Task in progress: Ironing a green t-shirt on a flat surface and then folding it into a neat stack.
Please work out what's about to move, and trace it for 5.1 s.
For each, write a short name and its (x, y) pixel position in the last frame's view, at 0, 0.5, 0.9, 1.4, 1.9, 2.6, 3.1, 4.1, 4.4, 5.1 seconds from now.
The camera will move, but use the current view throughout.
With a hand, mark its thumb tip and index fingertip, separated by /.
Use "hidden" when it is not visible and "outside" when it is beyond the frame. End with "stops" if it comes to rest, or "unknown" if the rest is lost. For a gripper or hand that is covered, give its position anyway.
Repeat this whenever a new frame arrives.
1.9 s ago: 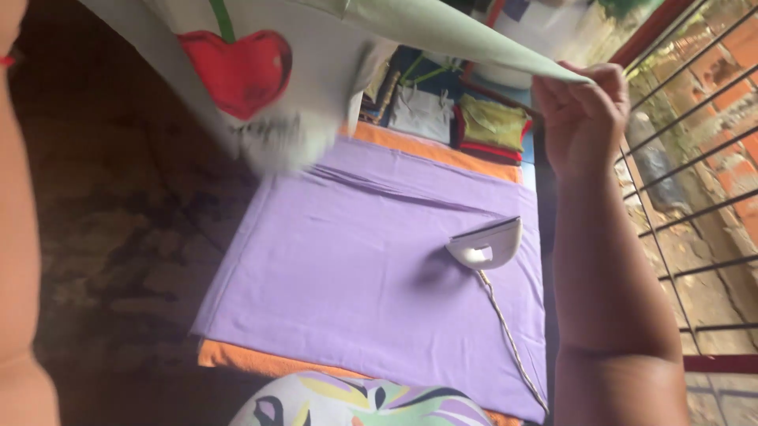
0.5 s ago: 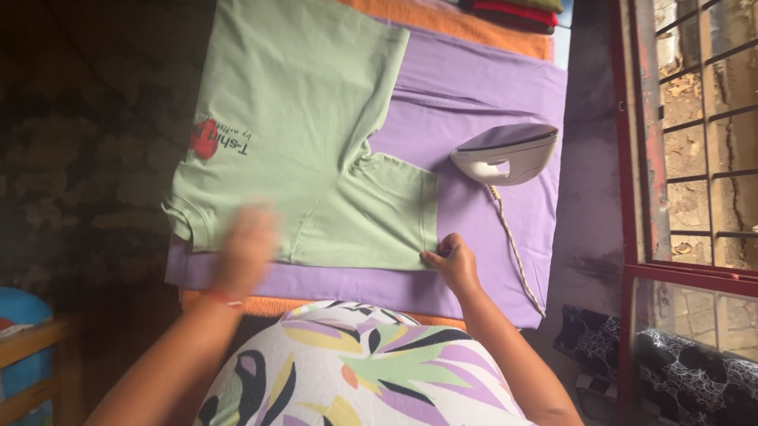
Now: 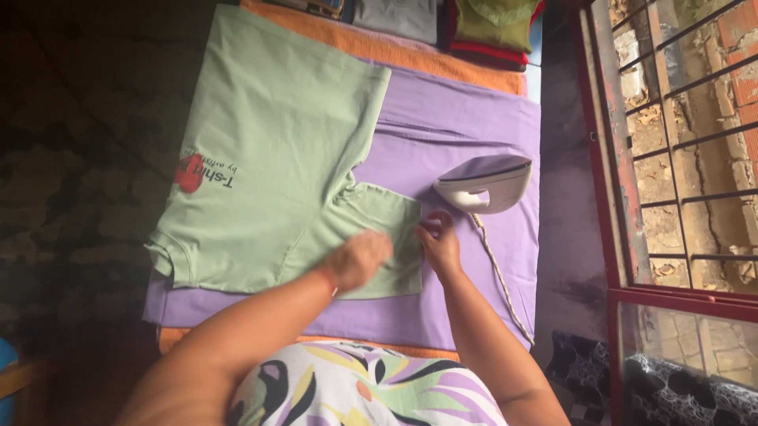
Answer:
light green t-shirt with cherry print: (280, 172) (285, 175) (288, 179) (286, 178) (286, 175) (275, 162) (262, 140) (272, 187) (272, 187) (262, 190)
white clothes iron: (484, 185) (484, 185) (484, 185) (484, 185) (484, 185) (479, 310) (399, 238) (370, 217) (369, 226) (364, 231)
left hand: (390, 259)/(387, 255) (396, 263)/(405, 246) (406, 288)/(413, 248) (399, 307)/(401, 260) (413, 292)/(424, 257) (356, 183)/(362, 180) (338, 182)/(342, 164) (246, 306)/(248, 308) (235, 301)/(242, 301) (267, 287)/(255, 288)
right hand: (414, 229)/(429, 218) (410, 276)/(424, 249) (411, 286)/(431, 273) (409, 246)/(407, 228) (439, 274)/(463, 247) (483, 312)/(497, 313) (387, 232)/(415, 235) (353, 206)/(384, 206) (352, 210)/(382, 212) (344, 215)/(380, 216)

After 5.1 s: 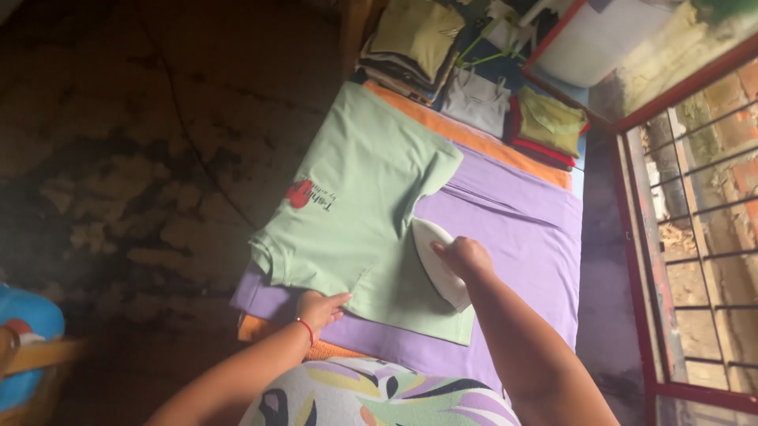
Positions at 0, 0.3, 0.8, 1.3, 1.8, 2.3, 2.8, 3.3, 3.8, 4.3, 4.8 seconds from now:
light green t-shirt with cherry print: (361, 213) (366, 216) (365, 212) (354, 206) (353, 204) (353, 203) (360, 205) (366, 208) (365, 208) (370, 200) (370, 200)
white clothes iron: (441, 263) (448, 264) (438, 268) (382, 301) (370, 282) (373, 278) (403, 314) (463, 330) (432, 324) (433, 316) (449, 312)
left hand: (353, 292)/(332, 295) (352, 301)/(334, 299) (352, 297)/(348, 306) (339, 299)/(336, 319) (331, 303)/(322, 322) (332, 292)/(317, 320) (332, 285)/(329, 315) (326, 289)/(332, 303) (352, 310)/(339, 313) (349, 314)/(341, 324) (456, 243)/(457, 237)
right hand: (431, 243)/(455, 253) (441, 244)/(461, 253) (449, 268)/(437, 252) (391, 280)/(383, 312) (375, 263)/(367, 284) (378, 260)/(367, 283) (396, 309)/(415, 313) (458, 332)/(475, 329) (424, 326)/(445, 323) (427, 315)/(446, 312) (440, 308)/(458, 314)

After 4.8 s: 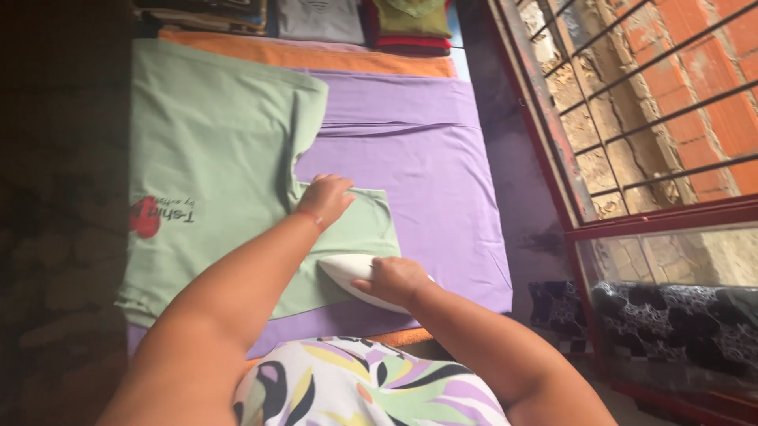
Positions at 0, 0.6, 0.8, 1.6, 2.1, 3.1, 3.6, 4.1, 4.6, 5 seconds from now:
light green t-shirt with cherry print: (231, 189) (225, 190) (231, 198) (242, 204) (242, 204) (233, 201) (240, 209) (243, 209) (223, 214) (219, 211)
white clothes iron: (367, 279) (413, 257) (403, 233) (389, 242) (385, 270) (257, 322) (434, 268) (476, 121) (445, 147) (445, 147)
left hand: (352, 197)/(352, 188) (382, 192)/(384, 189) (381, 189)/(376, 187) (338, 338)/(344, 298) (274, 328)/(272, 324) (227, 323)/(229, 331) (231, 329)/(232, 329) (224, 316)/(220, 301) (203, 325)/(189, 319) (135, 332)/(147, 308)
right hand: (355, 283)/(378, 274) (401, 249)/(423, 260) (396, 219)/(418, 230) (390, 211)/(411, 222) (387, 242)/(408, 248) (267, 305)/(292, 278) (456, 262)/(454, 232) (465, 138)/(477, 128) (439, 178)/(448, 178) (296, 123)/(306, 140)

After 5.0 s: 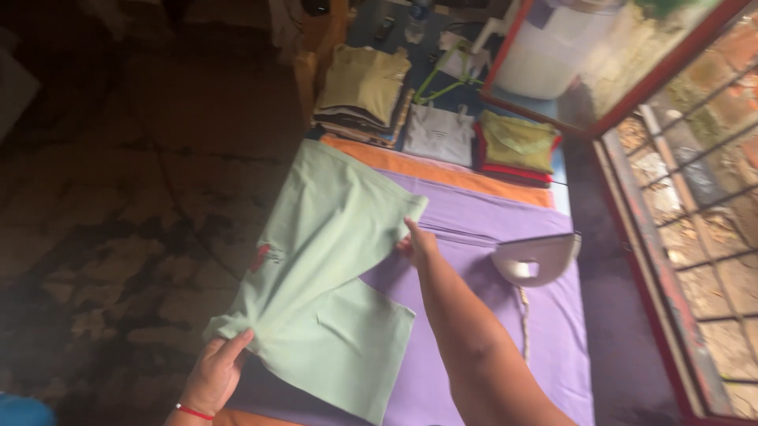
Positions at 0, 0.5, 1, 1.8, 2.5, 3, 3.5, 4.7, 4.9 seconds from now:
light green t-shirt with cherry print: (322, 272) (226, 100) (365, 309) (362, 338) (341, 357) (374, 309) (396, 125) (364, 300) (364, 300)
left hand: (230, 351)/(248, 333) outside/(5, 84) (102, 395)/(119, 379) (250, 278)/(241, 268) (206, 283)/(214, 276) (142, 127)/(161, 93) (149, 42)/(183, 38) (198, 414)/(224, 393) (201, 417)/(224, 391)
right hand: (404, 217)/(408, 233) (492, 23)/(488, 4) outside/(646, 414) (471, 347)/(494, 353) (506, 356)/(512, 344) (659, 256)/(656, 218) (674, 196)/(668, 183) (490, 425)/(490, 417) outside/(491, 425)

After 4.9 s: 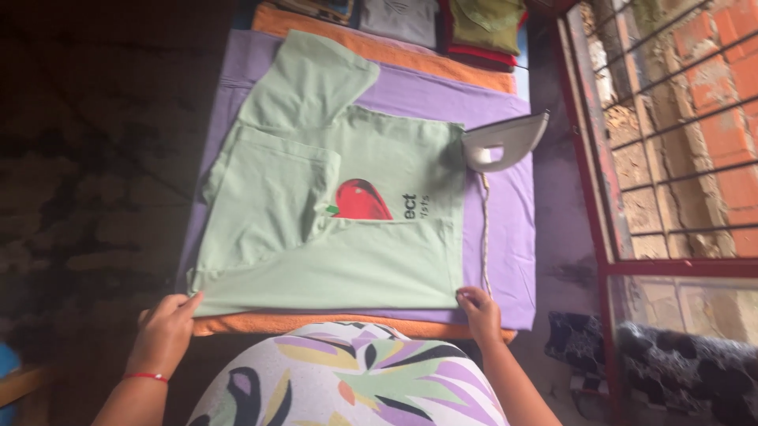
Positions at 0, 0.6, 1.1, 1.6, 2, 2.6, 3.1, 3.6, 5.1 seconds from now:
left hand: (183, 323)/(202, 297) (256, 276)/(263, 267) (196, 256)/(220, 255) (215, 254)/(225, 259) (222, 255)/(220, 249) (215, 257)/(212, 269) (207, 245)/(208, 254) (202, 251)/(198, 230) (202, 313)/(185, 304)
right hand: (459, 297)/(459, 293) (340, 186)/(345, 190) (332, 287)/(322, 277) (334, 223)/(345, 219) (328, 221)/(333, 212) (335, 229)/(323, 222) (327, 235)/(323, 224) (332, 218)/(331, 206) (352, 317)/(349, 302)

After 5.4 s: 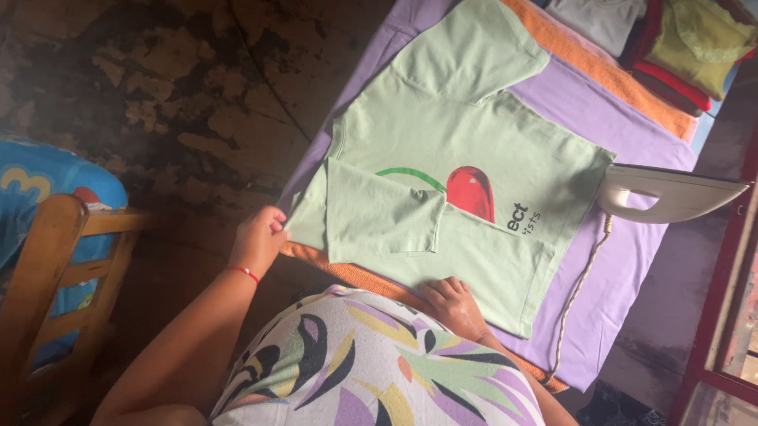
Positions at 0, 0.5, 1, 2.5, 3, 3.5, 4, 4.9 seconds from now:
light green t-shirt with cherry print: (450, 172) (460, 171) (464, 166) (454, 176) (446, 174) (457, 178) (462, 205) (439, 225)
left hand: (284, 236)/(279, 219) (349, 193)/(327, 166) (333, 167)/(337, 157) (414, 73)/(414, 46) (425, 39)/(415, 33) (446, 36)/(432, 36) (386, 122)/(396, 111) (341, 214)/(314, 214)
right hand: (418, 300)/(423, 289) (439, 206)/(457, 202) (443, 201)/(445, 188) (565, 177)/(582, 153) (579, 161)/(576, 155) (582, 173)/(586, 164) (593, 250)/(597, 246) (530, 309)/(532, 298)

